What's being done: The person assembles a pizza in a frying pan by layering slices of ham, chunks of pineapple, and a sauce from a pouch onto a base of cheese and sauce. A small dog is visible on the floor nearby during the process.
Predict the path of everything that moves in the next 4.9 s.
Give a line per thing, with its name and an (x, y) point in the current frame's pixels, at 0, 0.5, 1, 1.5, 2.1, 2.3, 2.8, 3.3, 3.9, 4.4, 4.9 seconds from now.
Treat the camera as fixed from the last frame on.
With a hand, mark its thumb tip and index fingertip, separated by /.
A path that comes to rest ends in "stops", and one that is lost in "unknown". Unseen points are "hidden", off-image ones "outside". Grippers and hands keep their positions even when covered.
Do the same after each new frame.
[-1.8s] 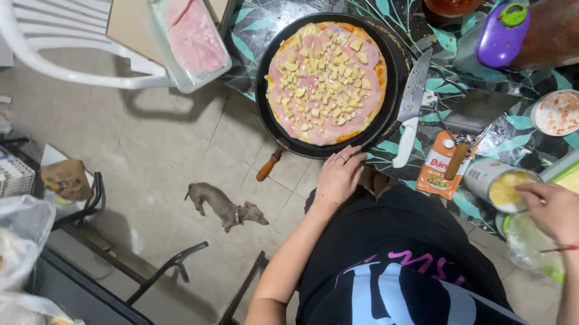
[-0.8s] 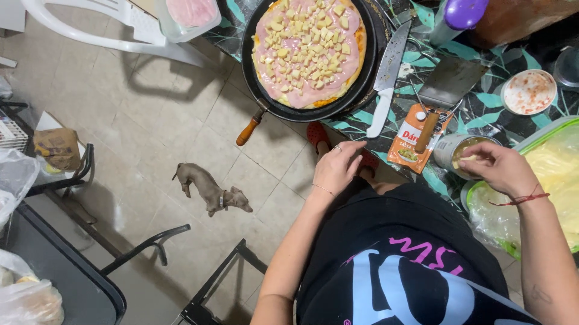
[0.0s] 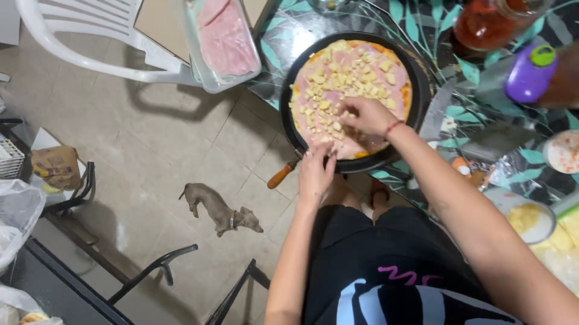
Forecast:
orange sauce pouch: (468, 173) (468, 173) (468, 173) (468, 173) (460, 186) (456, 180) (457, 210) (419, 177) (352, 138) (336, 73) (338, 72)
pineapple chunk: (340, 116) (342, 138) (342, 142) hidden hidden hidden hidden hidden hidden hidden hidden
left hand: (336, 157)/(334, 144) (323, 157)/(324, 143) (337, 154)/(338, 144) (380, 157)/(385, 140) (449, 203)/(432, 171) (427, 190)/(419, 183) (451, 209)/(435, 204) (414, 178)/(418, 178) (325, 189)/(326, 178) (309, 192)/(309, 181) (300, 187)/(302, 177)
right hand: (338, 122)/(336, 112) (345, 142)/(342, 132) (352, 140)/(347, 132) (388, 150)/(392, 148) (485, 222)/(476, 211) (443, 196)/(439, 190) (442, 191)/(444, 176) (409, 167)/(401, 155) (358, 146)/(361, 143) (343, 76)/(343, 77) (323, 52)/(341, 65)

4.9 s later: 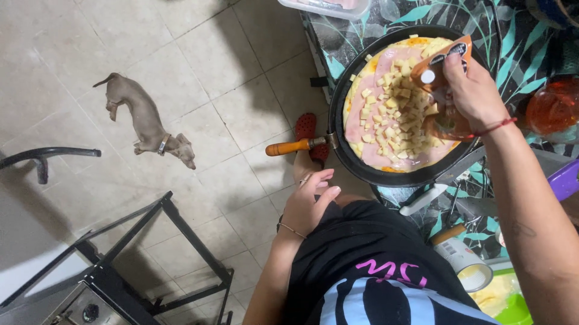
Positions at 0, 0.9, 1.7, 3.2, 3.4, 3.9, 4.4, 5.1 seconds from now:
orange sauce pouch: (441, 83) (443, 76) (461, 79) (472, 138) (467, 129) (475, 141) (476, 133) (489, 91)
left hand: (335, 190)/(334, 173) (338, 188)/(335, 171) (337, 190)/(334, 173) (466, 185)/(444, 162) (452, 172)/(440, 163) (455, 175)/(438, 176) (464, 175)/(446, 184) (441, 204)/(438, 195)
right hand: (449, 52)/(438, 73) (438, 54)/(442, 66) (465, 60)/(465, 74) (504, 114)/(472, 111) (440, 163)/(430, 137) (445, 147)/(441, 142) (466, 119)/(466, 111) (483, 74)/(496, 67)

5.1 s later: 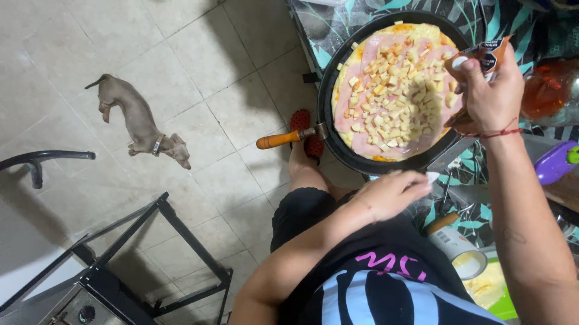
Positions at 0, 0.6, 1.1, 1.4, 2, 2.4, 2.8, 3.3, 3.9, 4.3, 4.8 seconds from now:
orange sauce pouch: (475, 72) (405, 130) (432, 107) (456, 81) (477, 110) (446, 135) (453, 147) (458, 164) (468, 160) (469, 158) (467, 155)
left hand: (430, 186)/(428, 179) (383, 184)/(386, 171) (381, 191)/(382, 175) (383, 193)/(383, 178) (382, 197)/(383, 182) (383, 198)/(383, 182) (395, 200)/(392, 183) (451, 199)/(434, 207) (458, 195)/(448, 199) (450, 194)/(447, 199) (461, 197)/(444, 202)
right hand: (468, 55)/(481, 48) (396, 124)/(392, 113) (446, 106)/(427, 108) (466, 84)/(454, 74) (486, 93)/(483, 95) (457, 128)/(446, 124) (457, 134)/(455, 135) (439, 153)/(441, 151) (436, 170)/(455, 147) (442, 158)/(438, 173) (459, 145)/(476, 122)

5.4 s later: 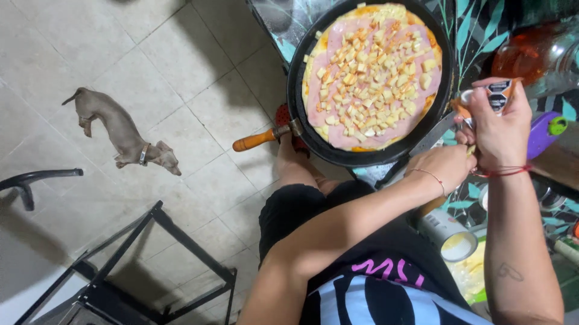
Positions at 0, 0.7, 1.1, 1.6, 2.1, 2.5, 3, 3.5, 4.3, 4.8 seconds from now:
orange sauce pouch: (478, 108) (436, 134) (481, 125) (443, 140) (475, 97) (420, 123) (426, 136) (466, 121) (510, 42) (502, 63)
left hand: (472, 161)/(460, 170) (440, 178)/(431, 184) (465, 175)/(457, 176) (439, 186)/(428, 196) (453, 155)/(447, 159) (413, 168)/(412, 171) (424, 180)/(418, 181) (451, 167)/(440, 179) (488, 106)/(477, 112) (473, 128)/(463, 133)
right hand: (474, 88)/(480, 87) (433, 116)/(431, 119) (490, 105)/(487, 107) (448, 123)/(445, 122) (482, 77)/(482, 76) (420, 108)/(416, 108) (430, 120)/(435, 121) (437, 117)/(453, 105) (519, 18)/(512, 21) (508, 46)/(506, 47)

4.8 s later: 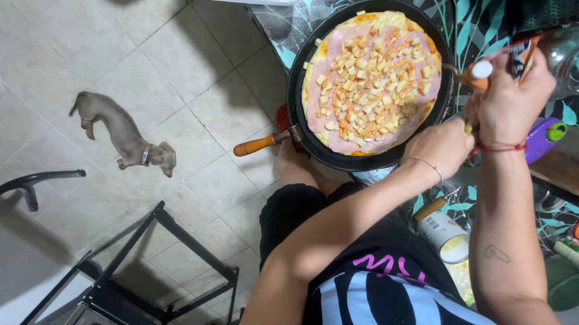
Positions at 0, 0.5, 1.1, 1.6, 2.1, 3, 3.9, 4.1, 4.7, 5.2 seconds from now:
orange sauce pouch: (496, 72) (456, 116) (495, 91) (442, 130) (459, 139) (389, 94) (480, 45) (512, 79) (441, 179) (429, 169)
left hand: (467, 137)/(458, 141) (440, 168)/(438, 177) (456, 153)/(451, 157) (427, 171)/(425, 182) (441, 179)/(433, 178) (400, 158)/(390, 158) (444, 112)/(445, 116) (464, 143)/(467, 142) (367, 187)/(360, 170) (267, 143)/(258, 139)
right hand: (502, 55)/(500, 57) (459, 100)/(455, 104) (503, 73)/(498, 74) (416, 165)/(440, 180) (440, 133)/(429, 156) (377, 80)/(374, 88) (488, 17)/(484, 40) (522, 61)/(512, 64) (456, 170)/(465, 169) (389, 181)/(412, 172)

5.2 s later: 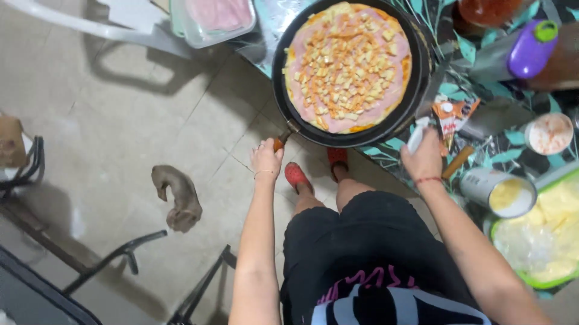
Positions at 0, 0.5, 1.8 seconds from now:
white-handled kitchen knife: (425, 113) (417, 194) (419, 155)
left hand: (282, 149)/(275, 148) (289, 152)/(279, 151) (324, 170)/(317, 166)
right hand: (404, 146)/(424, 129) (426, 212)/(419, 205) (416, 189)/(424, 182)

